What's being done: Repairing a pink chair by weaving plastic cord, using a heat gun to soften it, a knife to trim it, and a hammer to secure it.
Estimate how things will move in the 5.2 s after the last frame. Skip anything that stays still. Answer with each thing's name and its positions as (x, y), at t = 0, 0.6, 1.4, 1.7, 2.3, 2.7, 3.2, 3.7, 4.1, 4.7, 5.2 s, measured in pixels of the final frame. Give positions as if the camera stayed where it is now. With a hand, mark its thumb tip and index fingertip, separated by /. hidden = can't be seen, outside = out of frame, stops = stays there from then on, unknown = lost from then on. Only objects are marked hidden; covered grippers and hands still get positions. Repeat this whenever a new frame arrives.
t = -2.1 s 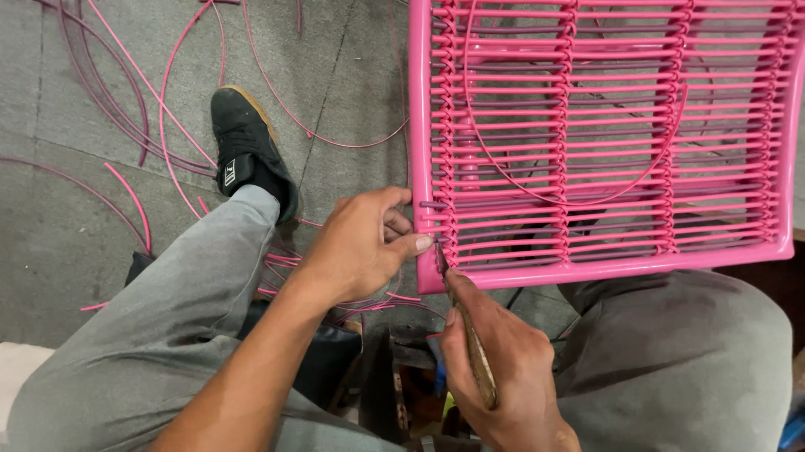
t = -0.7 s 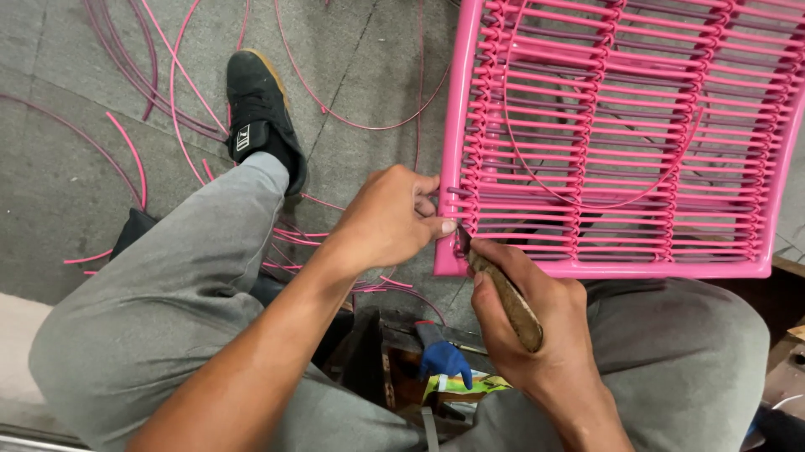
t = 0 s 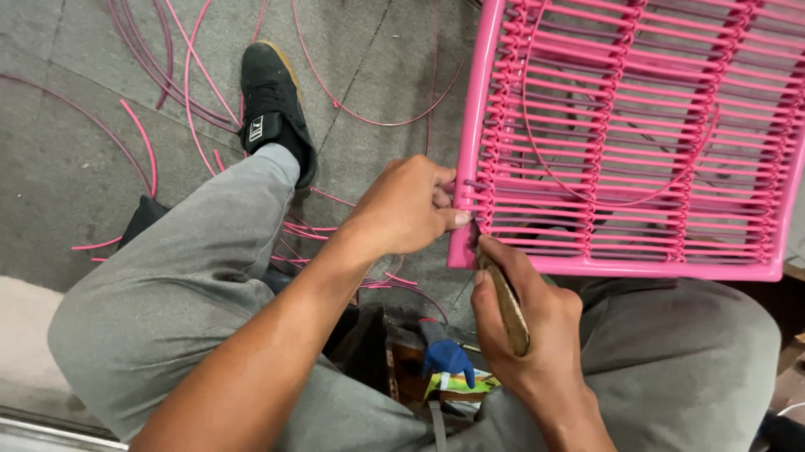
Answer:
pink woven chair: (629, 138) (650, 154) (651, 168) (651, 167) (654, 161) (646, 161) (635, 162) (651, 168) (658, 180) (648, 184) (646, 186)
wooden-handled knife: (503, 295) (535, 308) (531, 289) (531, 288) (530, 282) (533, 282) (523, 276) (569, 317) (539, 299) stops
left hand: (464, 219)/(462, 196) (465, 201)/(464, 191) (482, 197)/(472, 189) (479, 197)/(472, 190) (476, 195)/(465, 198) (471, 202)/(461, 200) (471, 198)/(460, 196) (482, 189)/(451, 213) (490, 194)/(467, 209) stops
right hand: (481, 275)/(487, 239) (516, 284)/(532, 249) (510, 271)/(523, 238) (509, 270)/(521, 236) (509, 268)/(516, 229) (514, 265)/(513, 228) (505, 261)/(505, 225) (550, 296)/(564, 258) (518, 276)/(533, 245) (516, 274)/(529, 242) (515, 274)/(528, 241)

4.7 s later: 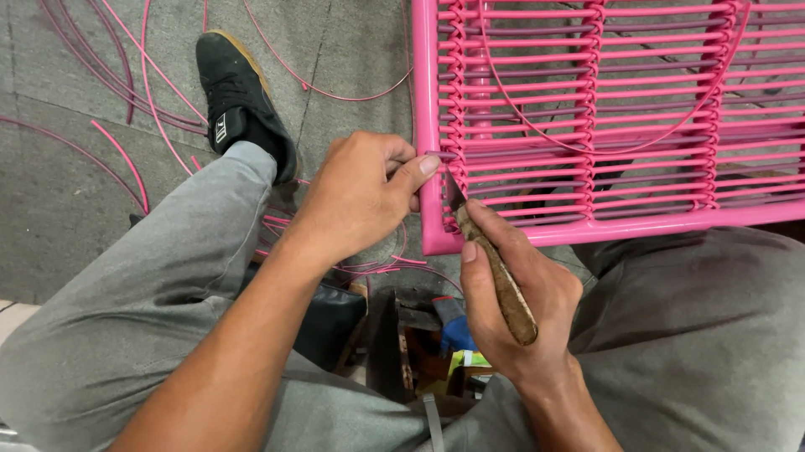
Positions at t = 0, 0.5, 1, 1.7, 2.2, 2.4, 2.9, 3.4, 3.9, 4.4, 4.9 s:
pink woven chair: (611, 117) (610, 119) (607, 119) (628, 100) (614, 110) (611, 109) (617, 105) (618, 108) (614, 112) stops
wooden-handled knife: (494, 266) (495, 265) (492, 264) (482, 255) (475, 250) (460, 248) (520, 254) (491, 256) (484, 254) (484, 249) (483, 248)
left hand: (435, 161)/(422, 179) (435, 161)/(422, 179) (434, 160)/(421, 179) (433, 172)/(413, 184) (425, 169)/(412, 179) (421, 169)/(409, 177) (429, 138)/(403, 186) (423, 141)/(416, 177) (425, 150)/(417, 179) stops
right hand: (470, 243)/(477, 204) (469, 243)/(476, 204) (465, 241)/(473, 202) (461, 239)/(457, 202) (449, 232)/(448, 197) (439, 234)/(441, 198) (498, 232)/(505, 194) (467, 235)/(475, 195) (459, 234)/(464, 195) stops

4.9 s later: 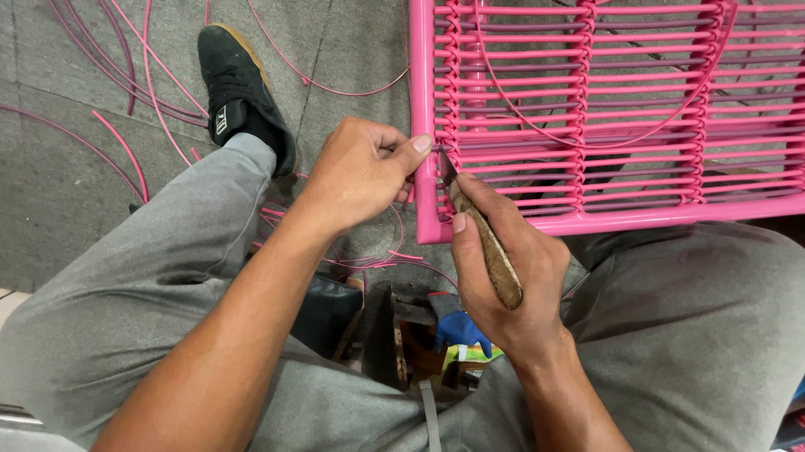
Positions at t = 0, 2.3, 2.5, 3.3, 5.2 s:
pink woven chair: (610, 113) (621, 104) (536, 75) (494, 107) outside
wooden-handled knife: (483, 232) hidden hidden outside hidden
left hand: (430, 139)/(419, 170) (422, 166)/(399, 188) (355, 127)/(330, 132) (334, 137)/(317, 158) (387, 125)/(368, 159)

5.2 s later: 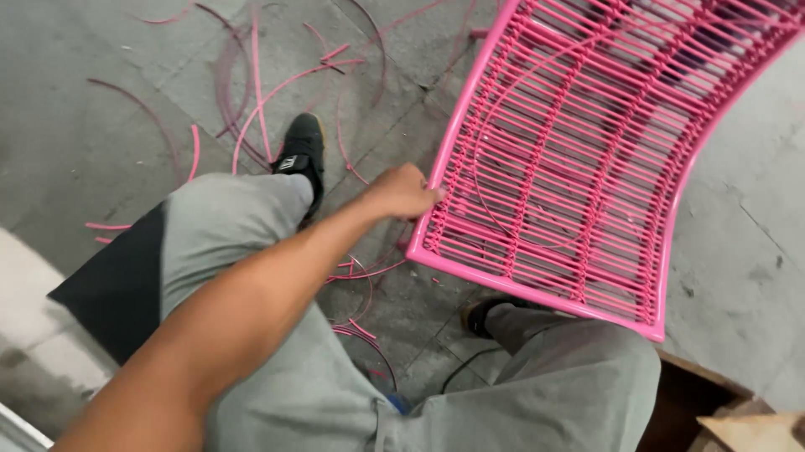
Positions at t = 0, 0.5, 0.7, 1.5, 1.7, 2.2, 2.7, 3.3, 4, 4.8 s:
pink woven chair: (591, 144) (576, 164) (571, 167) (561, 154) (561, 153) (552, 154) (563, 154) (561, 154) stops
metal hammer: hidden (513, 258) (470, 252) (469, 230) (450, 224) (471, 235) (457, 226) (449, 238) (468, 240) (445, 254)
left hand: (442, 194)/(419, 210) (438, 210)/(423, 217) (431, 210)/(421, 223) (430, 206)/(427, 222) (428, 207)/(428, 218) (429, 204)/(427, 220) (429, 208)/(424, 223) (429, 206)/(426, 218) (429, 205)/(425, 218) (436, 208)/(430, 222)
right hand: outside/(796, 405) (515, 309)/(523, 288) (478, 298)/(490, 259) (470, 279)/(475, 240) (462, 266)/(462, 227) (476, 279)/(481, 241) (465, 273)/(463, 231) (461, 284)/(460, 244) (472, 291)/(473, 247) (465, 297)/(467, 252)

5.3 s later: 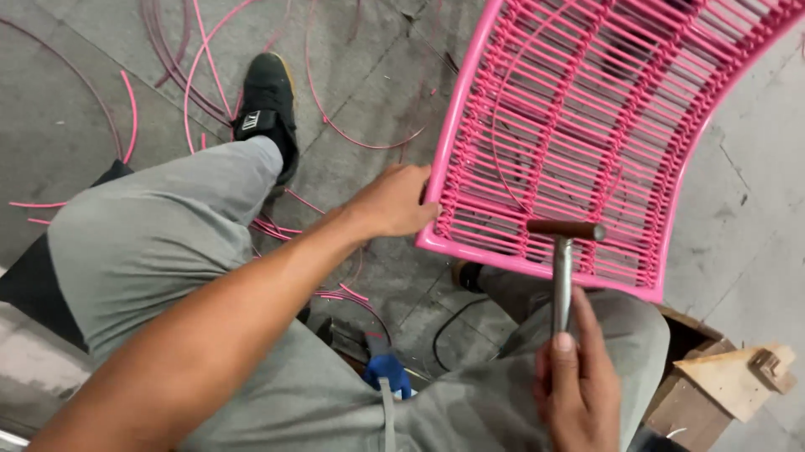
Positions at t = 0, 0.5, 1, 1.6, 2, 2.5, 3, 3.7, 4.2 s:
pink woven chair: (585, 132) (590, 143) (604, 175) (610, 167) (598, 150) (602, 144) (588, 143) (594, 140) (587, 132)
metal hammer: (562, 282) (598, 314) (607, 328) (560, 325) (463, 291) (428, 323) (439, 286) (419, 286) (460, 258)
left hand: (436, 209)/(439, 188) (436, 213)/(438, 170) (404, 250)/(445, 228) (399, 264)/(449, 229) (463, 278)/(461, 243) (467, 277)/(457, 246) (463, 274)/(455, 246) (464, 280)/(458, 247) (462, 282)/(453, 240)
right hand: (563, 339)/(577, 292) (581, 362)/(562, 341) (607, 374)/(578, 345) (543, 377)/(538, 349) (481, 354)/(485, 298) (447, 369)/(427, 342) (474, 353)/(467, 301) (458, 344)/(447, 302) (473, 326)/(470, 273)

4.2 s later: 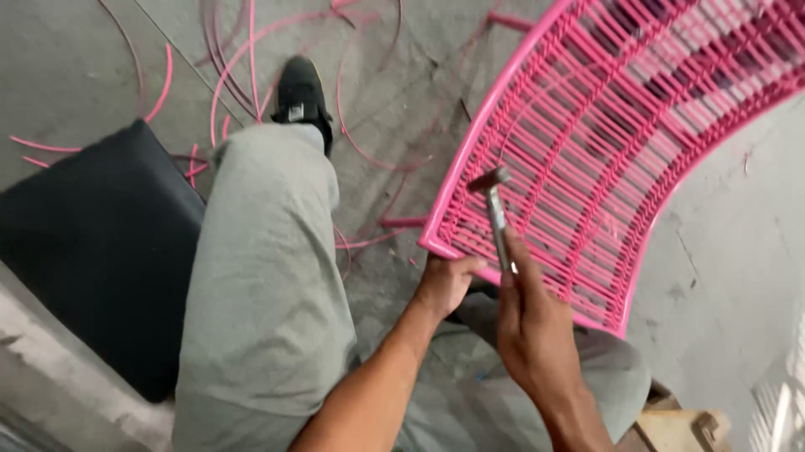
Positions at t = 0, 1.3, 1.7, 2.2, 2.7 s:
metal hammer: (498, 223) (473, 224) (492, 221) (526, 221) (482, 217)
right hand: (502, 282)/(503, 240) (497, 273)/(497, 233) (503, 266)/(501, 229) (527, 278)/(537, 234) (510, 277)/(504, 229)

